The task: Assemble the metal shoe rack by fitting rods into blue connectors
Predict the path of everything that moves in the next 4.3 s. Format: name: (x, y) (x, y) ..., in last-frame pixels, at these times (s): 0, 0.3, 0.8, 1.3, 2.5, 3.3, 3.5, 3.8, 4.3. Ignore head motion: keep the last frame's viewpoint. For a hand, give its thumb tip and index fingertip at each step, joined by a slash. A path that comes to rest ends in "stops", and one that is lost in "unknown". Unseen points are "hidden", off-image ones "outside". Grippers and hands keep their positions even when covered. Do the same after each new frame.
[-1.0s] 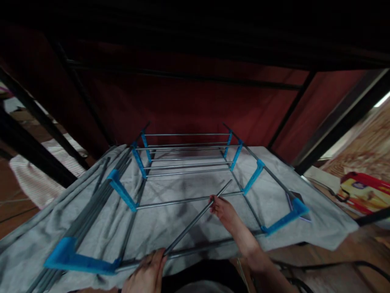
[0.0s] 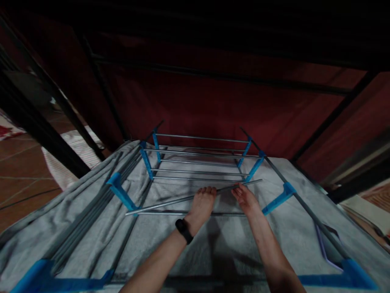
gray metal rod: (195, 197) (203, 194) (209, 191) (202, 201) (194, 216) (205, 201) (208, 203) stops
left hand: (211, 197)/(215, 193) (216, 196)/(219, 194) (203, 196)/(206, 194) (193, 208)/(201, 201) (188, 220)/(197, 213) (198, 207)/(203, 202) (197, 207)/(203, 203) (195, 208)/(200, 204) (195, 209)/(200, 204)
right hand: (238, 184)/(238, 185) (234, 189)/(234, 188) (230, 190)/(232, 190) (227, 195)/(229, 196) (222, 206)/(223, 208) unknown

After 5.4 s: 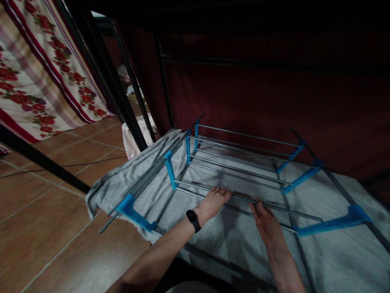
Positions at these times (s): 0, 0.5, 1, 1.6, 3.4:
metal shoe rack frame with blue connectors: (235, 192) (235, 192) (233, 191) (232, 189) (237, 180)
left hand: (223, 198)/(231, 197) (212, 198)/(219, 193) (177, 183)/(175, 177) (175, 183)/(175, 180) (321, 232)/(309, 227)
right hand: (259, 204)/(260, 204) (260, 206)/(262, 206) (253, 200)/(255, 199) (252, 206)/(252, 206) unknown

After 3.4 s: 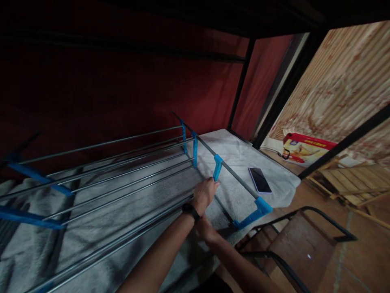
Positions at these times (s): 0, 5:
metal shoe rack frame with blue connectors: (137, 203) (149, 207)
left hand: (219, 184)/(214, 185) outside/(20, 292)

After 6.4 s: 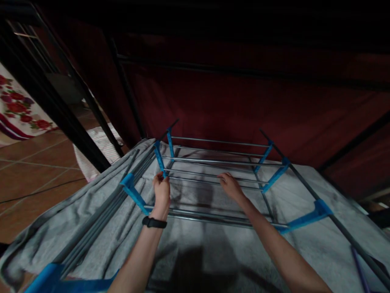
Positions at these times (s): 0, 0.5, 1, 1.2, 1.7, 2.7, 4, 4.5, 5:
gray metal rod: (222, 161) (222, 158) (223, 162) (223, 162) (217, 159) (221, 155) (223, 155) (218, 152) (218, 152)
metal shoe rack frame with blue connectors: (216, 200) (216, 196) (216, 196) (215, 196) (209, 194) stops
left hand: (168, 178)/(164, 173) (162, 164)/(156, 158) (165, 164)/(164, 159) (165, 164)/(164, 160) (165, 163)/(163, 159) stops
right hand: (223, 180)/(217, 177) (197, 167)/(189, 162) (184, 163)/(180, 164) (183, 164)/(180, 163) (181, 163)/(181, 163) (180, 156)/(177, 154) (178, 155)/(177, 153) (202, 179)/(196, 179) (211, 188)/(203, 189)

